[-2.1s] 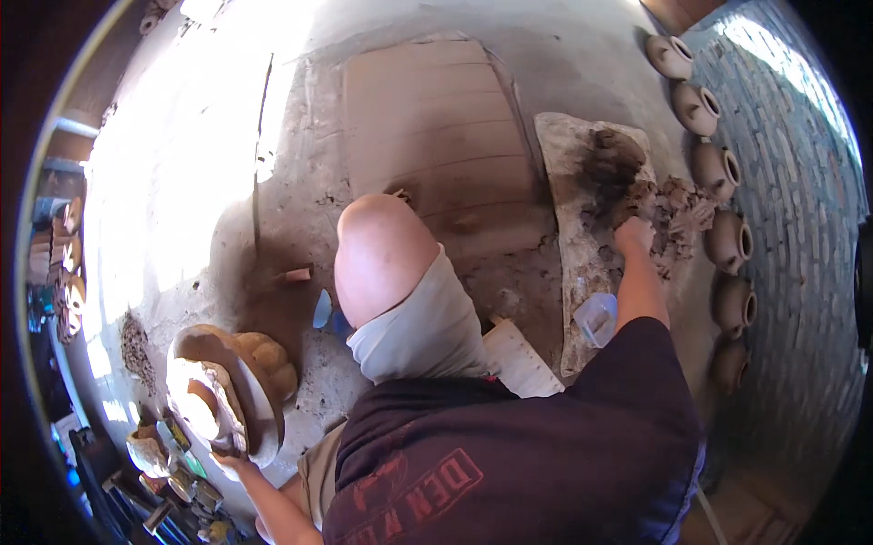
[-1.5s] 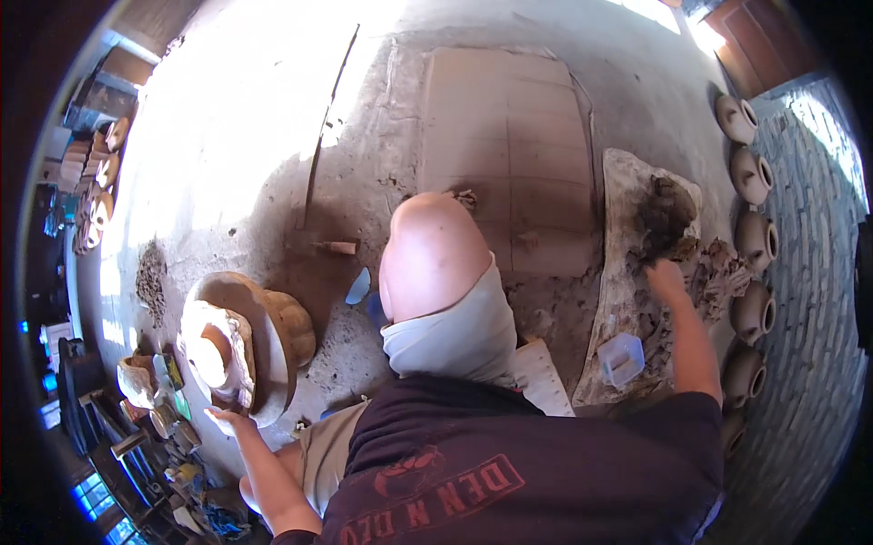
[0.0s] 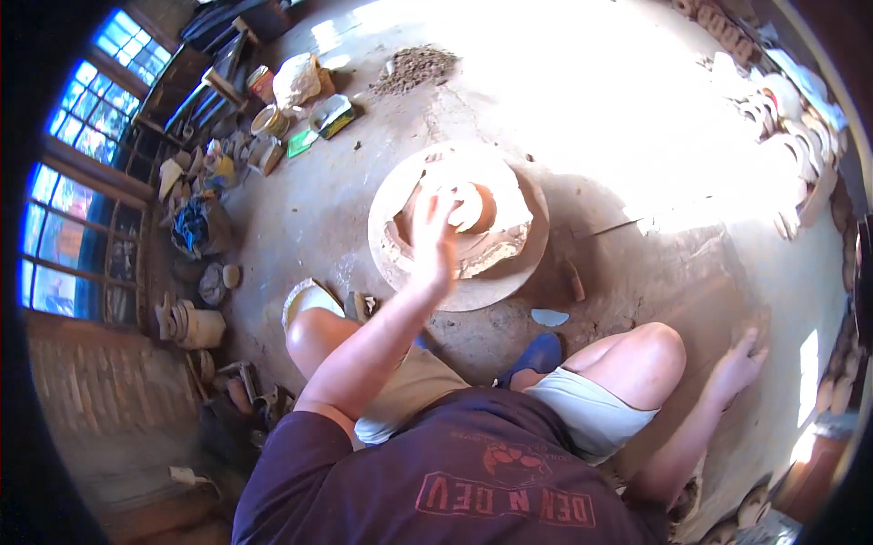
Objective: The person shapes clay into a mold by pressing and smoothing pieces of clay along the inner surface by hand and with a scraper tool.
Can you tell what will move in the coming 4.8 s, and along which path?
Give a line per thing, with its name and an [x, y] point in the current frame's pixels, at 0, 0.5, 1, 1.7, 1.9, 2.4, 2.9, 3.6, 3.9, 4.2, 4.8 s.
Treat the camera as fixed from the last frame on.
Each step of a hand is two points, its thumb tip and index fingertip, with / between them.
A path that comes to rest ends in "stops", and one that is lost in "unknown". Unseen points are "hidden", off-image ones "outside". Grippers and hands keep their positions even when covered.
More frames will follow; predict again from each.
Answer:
roll of brown clay: [747, 337] [483, 263] [426, 244] [426, 260] [451, 248] [423, 256] [423, 254] [380, 227] [379, 220] [377, 212] [379, 206]
left hand: [447, 198]/[445, 180] [435, 204]/[510, 198] [456, 264]/[430, 186] [399, 230]/[421, 194] [413, 236]/[431, 202] [412, 239]/[433, 253] [424, 253]/[434, 252] [390, 226]/[377, 227] [384, 218]/[377, 220] [382, 211]/[374, 213] [384, 207]/[375, 208]
right hand: [745, 326]/[745, 327] [487, 350]/[490, 227] [446, 289]/[450, 209] [446, 260]/[438, 218] [466, 224]/[454, 208] [429, 259]/[438, 250] [436, 248]/[442, 250] [411, 222]/[418, 221] [426, 236]/[434, 239] [431, 247]/[437, 248] [404, 203]/[415, 210]

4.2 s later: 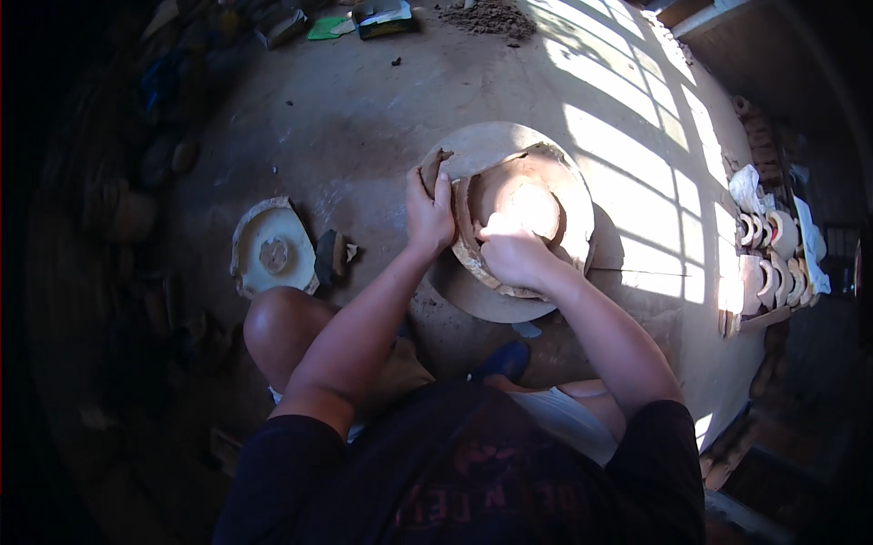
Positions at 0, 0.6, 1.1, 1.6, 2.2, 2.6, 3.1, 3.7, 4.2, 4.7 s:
roll of brown clay: [431, 169] [434, 162] [441, 150] [509, 214] [443, 192] [427, 185] [427, 179] [438, 164] [436, 158] [438, 157]
left hand: [444, 174]/[423, 166] [445, 169]/[423, 160] [451, 155]/[432, 147] [516, 196]/[512, 212] [468, 182]/[470, 189] [437, 184]/[423, 179] [435, 178]/[422, 170] [445, 162]/[438, 156] [442, 156]/[435, 150] [445, 153]/[437, 148]
right hand: [488, 247]/[487, 246] [475, 178]/[481, 192] [472, 241]/[479, 239] [527, 227]/[535, 211] [518, 227]/[517, 219] [489, 182]/[489, 186] [476, 216]/[480, 215] [487, 247]/[482, 241] [492, 216]/[486, 204] [502, 263]/[488, 248]

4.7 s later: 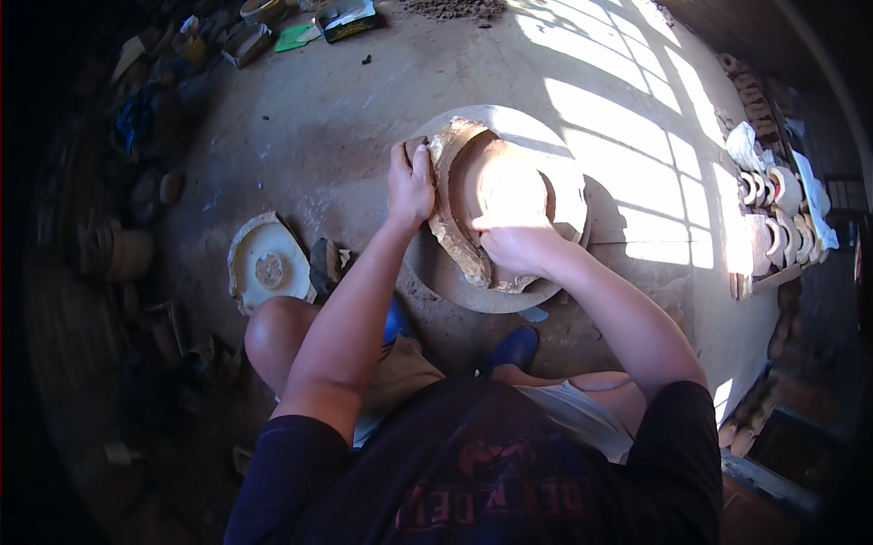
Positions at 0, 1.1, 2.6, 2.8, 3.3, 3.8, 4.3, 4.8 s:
roll of brown clay: [415, 149] [412, 156] [482, 233] [476, 266] [497, 272] [394, 177] [405, 180] [410, 161]
left hand: [421, 144]/[413, 140] [423, 149]/[409, 151] [487, 200]/[495, 230] [500, 240]/[484, 271] [507, 254]/[513, 264] [374, 163]/[391, 167] [423, 176]/[411, 180] [425, 159]/[415, 159]
right hand: [495, 251]/[480, 237] [523, 286]/[527, 253] [480, 249]/[488, 231] [479, 273]/[498, 230] [502, 283]/[508, 258] [516, 211]/[522, 211] [462, 219]/[464, 219] [470, 233]/[474, 228]

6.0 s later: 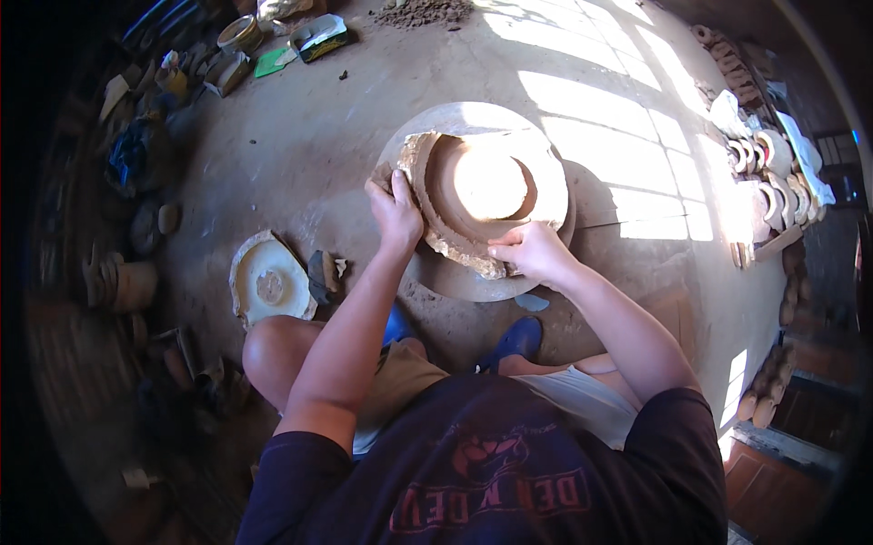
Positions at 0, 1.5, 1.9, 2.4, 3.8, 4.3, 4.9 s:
clay-lined plaster mold: [484, 199] [495, 187] [489, 179] [489, 179] [479, 190] [486, 191] [493, 186]
roll of brown clay: [382, 177] [394, 196] [453, 212] [459, 224] [392, 170] [393, 157] [399, 195]
left hand: [397, 171]/[385, 172] [407, 192]/[395, 193] [448, 193]/[460, 216] [459, 211]/[462, 219] [407, 166]/[403, 166] [408, 154]/[400, 156] [411, 191]/[401, 192]
right hand: [495, 248]/[498, 249] [472, 262]/[474, 233] [457, 220]/[464, 195] [468, 227]/[469, 210] [504, 256]/[479, 230] [549, 241]/[541, 230] [489, 279]/[488, 239]

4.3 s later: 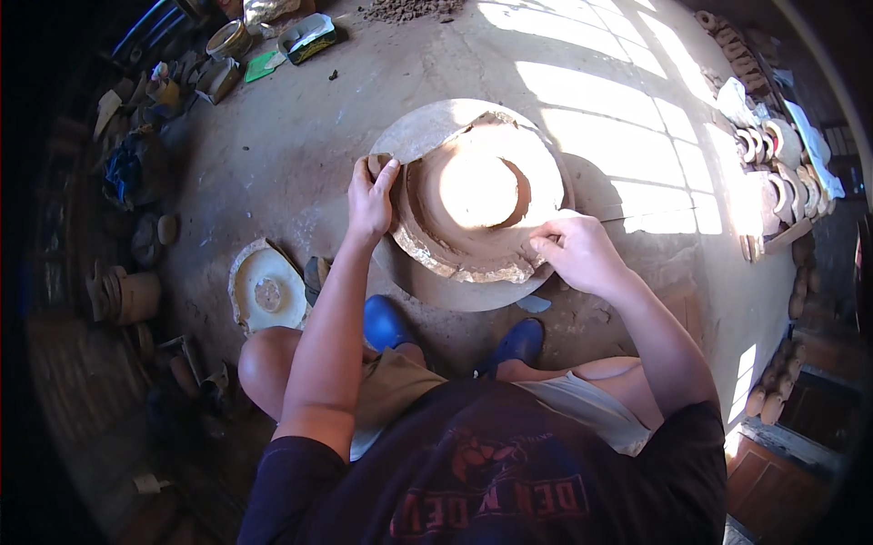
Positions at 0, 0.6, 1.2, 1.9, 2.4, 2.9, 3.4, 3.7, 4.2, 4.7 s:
roll of brown clay: [378, 165] [384, 205] [396, 221] [389, 195] [372, 219] [374, 198] [387, 201] [396, 200] [403, 206] [405, 199]
light blue scraper: [533, 304] [533, 304] [533, 304] [533, 304] [533, 304] [518, 308] [570, 246] [619, 184] [414, 140] [421, 141]
left hand: [392, 162]/[386, 164] [395, 201]/[387, 201] [413, 221]/[400, 221] [406, 190]/[397, 194] [389, 205]/[378, 210] [388, 188]/[380, 189] [399, 189]/[388, 191] [412, 194]/[401, 195] [418, 201]/[408, 203] [418, 195]/[407, 201]
right hand: [542, 249]/[533, 237] [478, 292]/[479, 247] [415, 251]/[422, 252] [458, 269]/[447, 221] [584, 254]/[586, 253] [528, 308]/[528, 294] [543, 277]/[547, 269] [612, 165]/[604, 160] [432, 139]/[428, 131] [447, 144]/[434, 136]

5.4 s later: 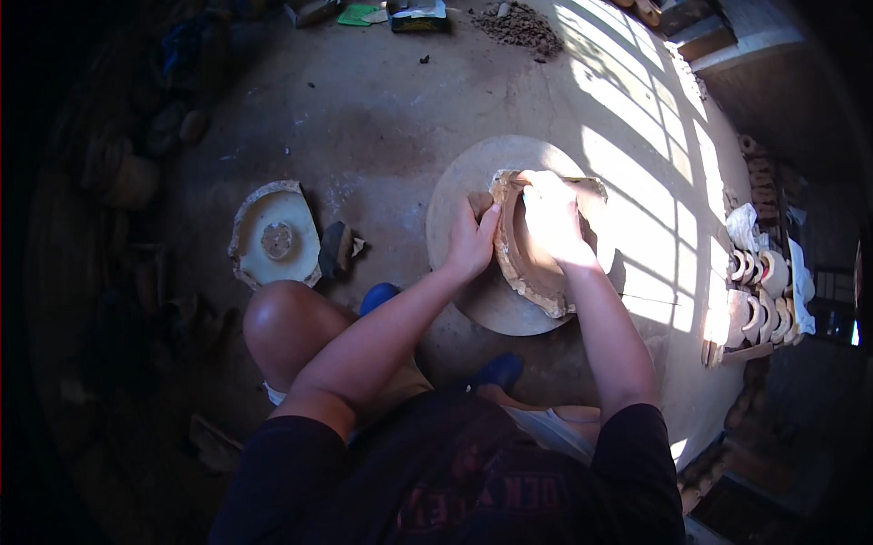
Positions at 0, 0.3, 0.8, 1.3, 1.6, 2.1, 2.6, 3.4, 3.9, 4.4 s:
round pottery turntable: [517, 237] [518, 237] [521, 239] [516, 239] [515, 238] [541, 247] [531, 243] stops
roll of brown clay: [479, 204] [479, 193] [487, 175] [483, 168] [479, 167] [542, 281] [474, 231] [481, 227] [480, 195] [475, 194]
light blue scraper: [520, 181] [513, 207] [516, 250] [521, 278] [524, 288] [563, 342] [597, 307] [534, 347] [534, 347] hidden
left hand: [495, 207]/[482, 207] [495, 195]/[486, 192] [502, 178]/[492, 179] [502, 170]/[493, 170] [497, 171]/[488, 169] [567, 302]/[541, 279] [500, 230]/[481, 224] [506, 231]/[491, 225] [503, 204]/[492, 197] [500, 201]/[488, 191]
right hand: [530, 189]/[524, 176] [531, 211]/[518, 199] [531, 250]/[514, 238] [538, 285]/[522, 274] [545, 293]/[532, 284] [576, 329]/[590, 305] [606, 296]/[609, 287] [517, 236]/[519, 237] [532, 284]/[526, 263] [535, 323]/[531, 292]

